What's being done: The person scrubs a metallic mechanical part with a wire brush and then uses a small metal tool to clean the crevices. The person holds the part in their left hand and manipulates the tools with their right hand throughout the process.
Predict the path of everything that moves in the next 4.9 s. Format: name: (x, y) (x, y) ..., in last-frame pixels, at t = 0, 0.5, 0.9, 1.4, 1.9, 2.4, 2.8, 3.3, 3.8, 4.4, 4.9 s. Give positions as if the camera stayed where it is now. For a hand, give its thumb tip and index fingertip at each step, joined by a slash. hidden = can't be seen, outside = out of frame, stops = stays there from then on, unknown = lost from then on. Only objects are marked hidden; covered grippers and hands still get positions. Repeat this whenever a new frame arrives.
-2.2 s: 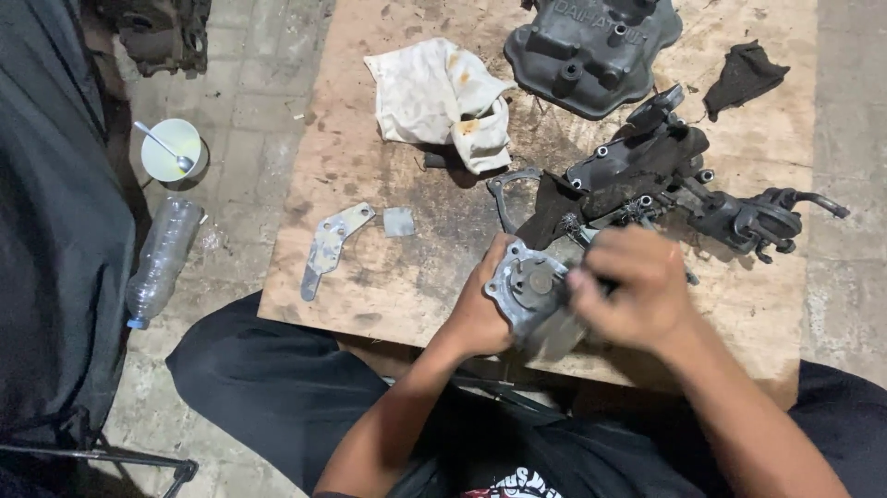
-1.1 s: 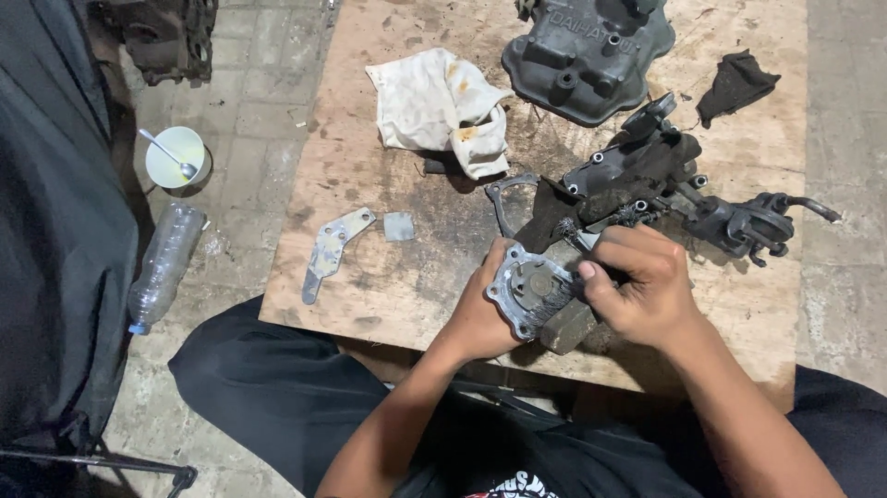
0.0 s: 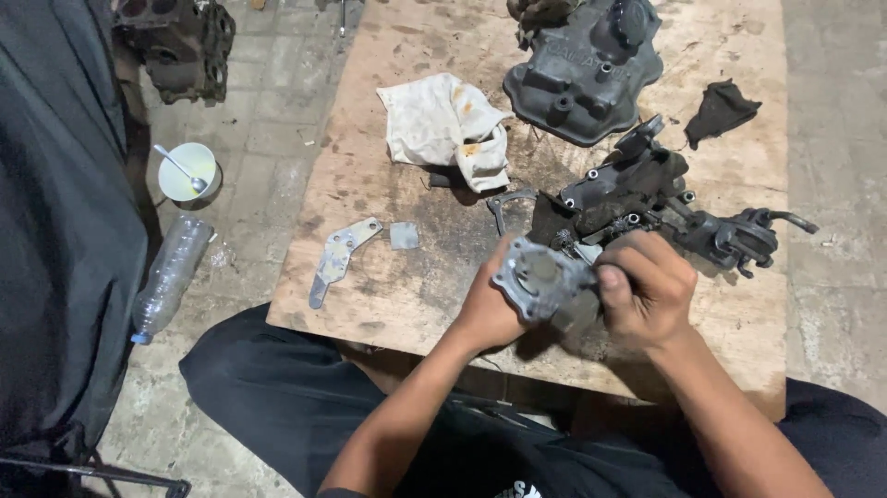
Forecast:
large dark wire brush: (638, 277) (627, 275) (639, 272) (649, 266) (642, 254) (635, 258) (636, 253) (638, 251) (633, 254) (643, 249) (634, 254)
left hand: (575, 293)/(525, 250) (579, 297)/(526, 245) (564, 292)/(514, 224) (557, 297)/(518, 239) (560, 306)/(522, 248) (556, 302)/(523, 245) (550, 296)/(521, 246) (557, 302)/(523, 247) (560, 297)/(525, 248) (554, 301)/(526, 248) (552, 311)/(521, 244)
right hand: (600, 265)/(594, 278) (580, 313)/(595, 262) (598, 289)/(599, 246) (576, 263)/(611, 280) (592, 250)/(625, 267) (591, 250)/(626, 268) (590, 246)/(624, 265) (596, 245)/(629, 261) (593, 250)/(618, 266) (601, 243)/(633, 261) (593, 257)/(616, 269)

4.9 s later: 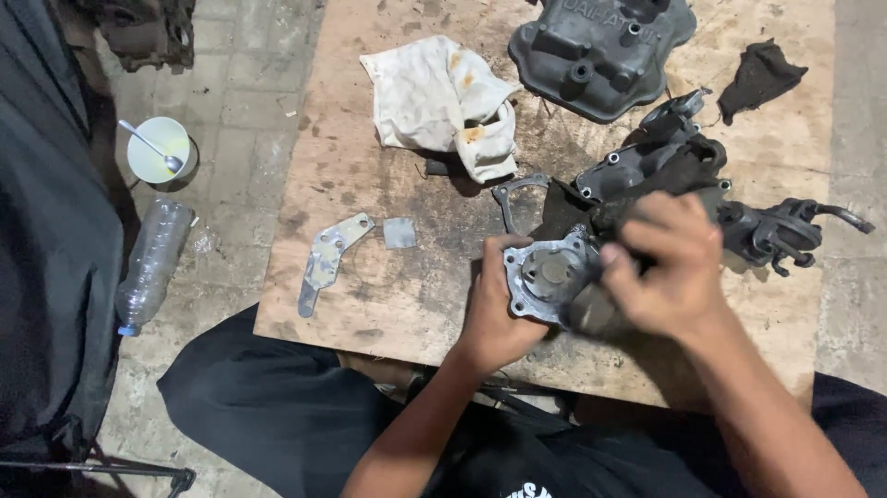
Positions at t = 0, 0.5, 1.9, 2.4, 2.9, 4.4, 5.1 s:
large dark wire brush: (651, 256) (636, 264) (644, 267) (636, 279) (641, 280) (652, 272) (653, 273)
left hand: (558, 315)/(525, 243) (562, 294)/(531, 244) (555, 307)/(531, 245) (563, 305)/(535, 242) (568, 325)/(532, 246) (551, 311)/(538, 243) (550, 308)/(536, 244)
right hand: (606, 259)/(629, 271) (584, 257)/(618, 277) (582, 265)/(624, 287) (575, 282)/(609, 298) (579, 294)/(610, 313) (597, 260)/(632, 291) (599, 261)/(633, 290)

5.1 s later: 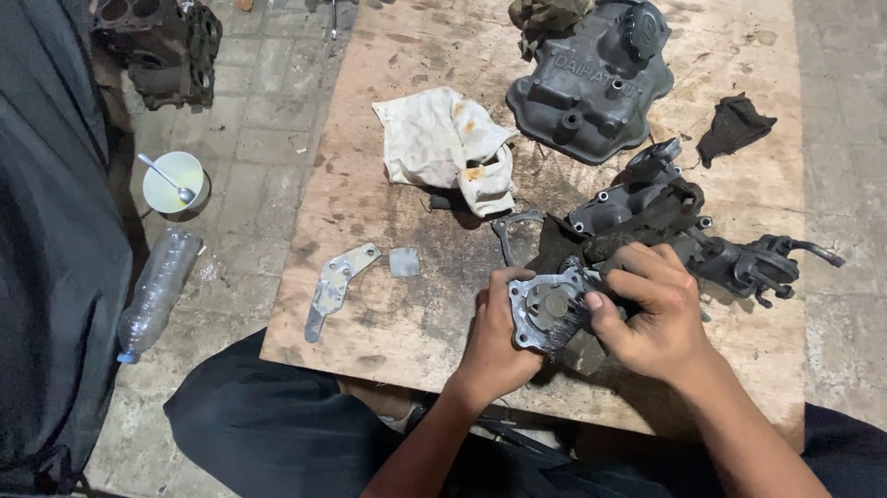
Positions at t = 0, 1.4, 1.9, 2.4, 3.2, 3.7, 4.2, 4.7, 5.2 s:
silver metal water pump: (550, 307) (550, 308) (551, 309) (547, 308) (537, 319) (535, 320) (534, 315) (543, 317) (543, 319)
large dark wire brush: (636, 299) (634, 299) (637, 299) (633, 302) (645, 278) (640, 281) (642, 282) (614, 322) (628, 301)
left hand: (543, 334)/(528, 273) (539, 333)/(528, 275) (542, 340)/(528, 273) (575, 391)/(533, 264) (560, 362)/(541, 284) (555, 363)/(539, 288) (562, 373)/(535, 278) (563, 359)/(539, 289) (565, 366)/(537, 294)
right hand: (587, 288)/(619, 316) (587, 287)/(621, 317) (587, 290)/(616, 318) (587, 306)/(611, 315) (604, 268)/(638, 288) (591, 280)/(622, 300) (598, 279)/(628, 299) (557, 324)/(590, 335) (579, 292)/(612, 304)

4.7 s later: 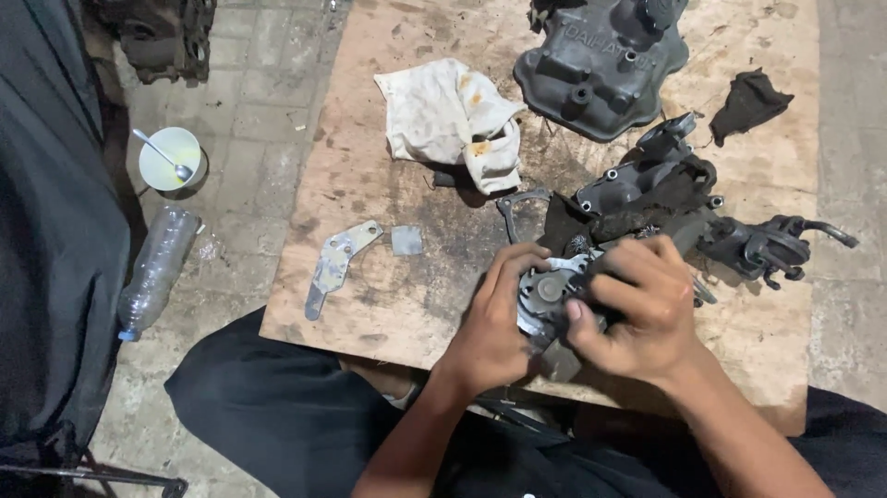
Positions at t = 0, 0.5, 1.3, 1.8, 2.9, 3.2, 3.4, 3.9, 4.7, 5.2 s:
large dark wire brush: (626, 300) (641, 280) (750, 193) (721, 196) (702, 205) stops
thin gray-handled cleaning tool: hidden hidden (689, 268) hidden (676, 383) (657, 376) (644, 377) (639, 390) (666, 333) (636, 366)
right hand: (566, 302)/(600, 314) (590, 270)/(622, 283) (754, 143)/(759, 168) (677, 168)/(690, 164) (670, 366)/(651, 339) (622, 340)/(636, 381) (602, 337)/(607, 364) (571, 349)/(585, 369) (627, 295)/(639, 350) (582, 321)/(608, 372)

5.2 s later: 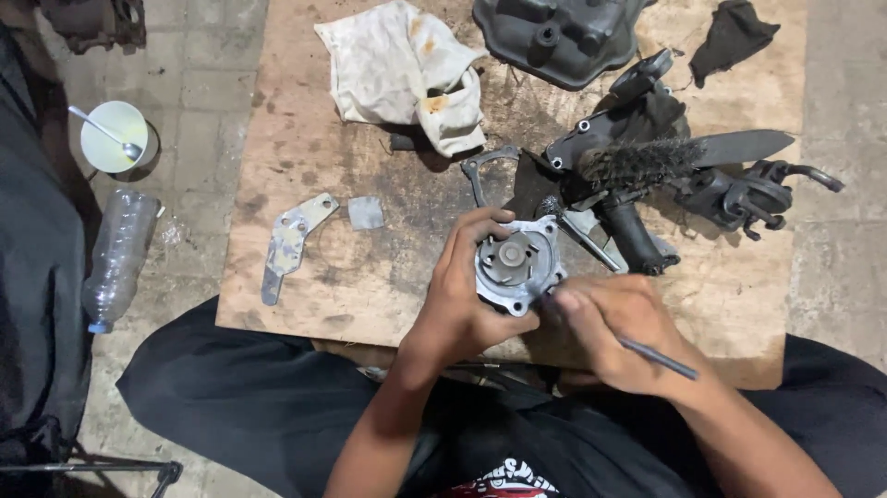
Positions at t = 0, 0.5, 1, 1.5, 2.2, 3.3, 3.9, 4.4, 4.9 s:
thin gray-handled cleaning tool: (615, 338) (643, 302) (632, 317) (607, 351) (603, 352) (610, 348) (636, 312) (613, 349) (637, 309)
right hand: (560, 291)/(588, 343) (591, 264)/(611, 317) (589, 276)/(603, 323) (560, 309)/(585, 347) (547, 312)/(569, 341) (556, 305)/(582, 346) (581, 271)/(594, 326) (560, 308)/(575, 349) (591, 279)/(602, 317)

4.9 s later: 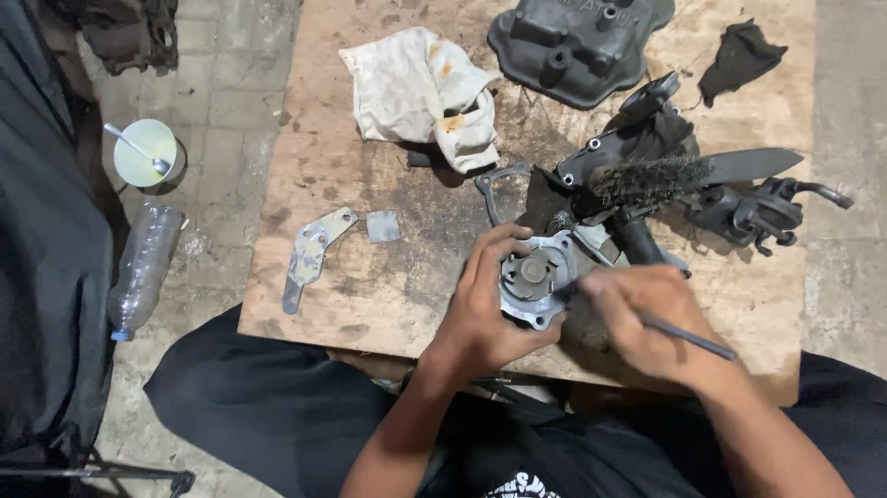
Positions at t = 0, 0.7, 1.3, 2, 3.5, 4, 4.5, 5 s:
thin gray-handled cleaning tool: (644, 320) (647, 318) (629, 351) (746, 263) hidden hidden hidden hidden
small silver-shank wire brush: (593, 250) (593, 250) (593, 250) (593, 250) (630, 240) (649, 266) (646, 281) (628, 292)
right hand: (599, 291)/(610, 328) (590, 281)/(607, 331) (570, 310)/(595, 356) (695, 210)/(689, 254) (626, 246)/(638, 207) (640, 270)/(641, 247) (642, 288)/(644, 264) (626, 300)/(633, 281)

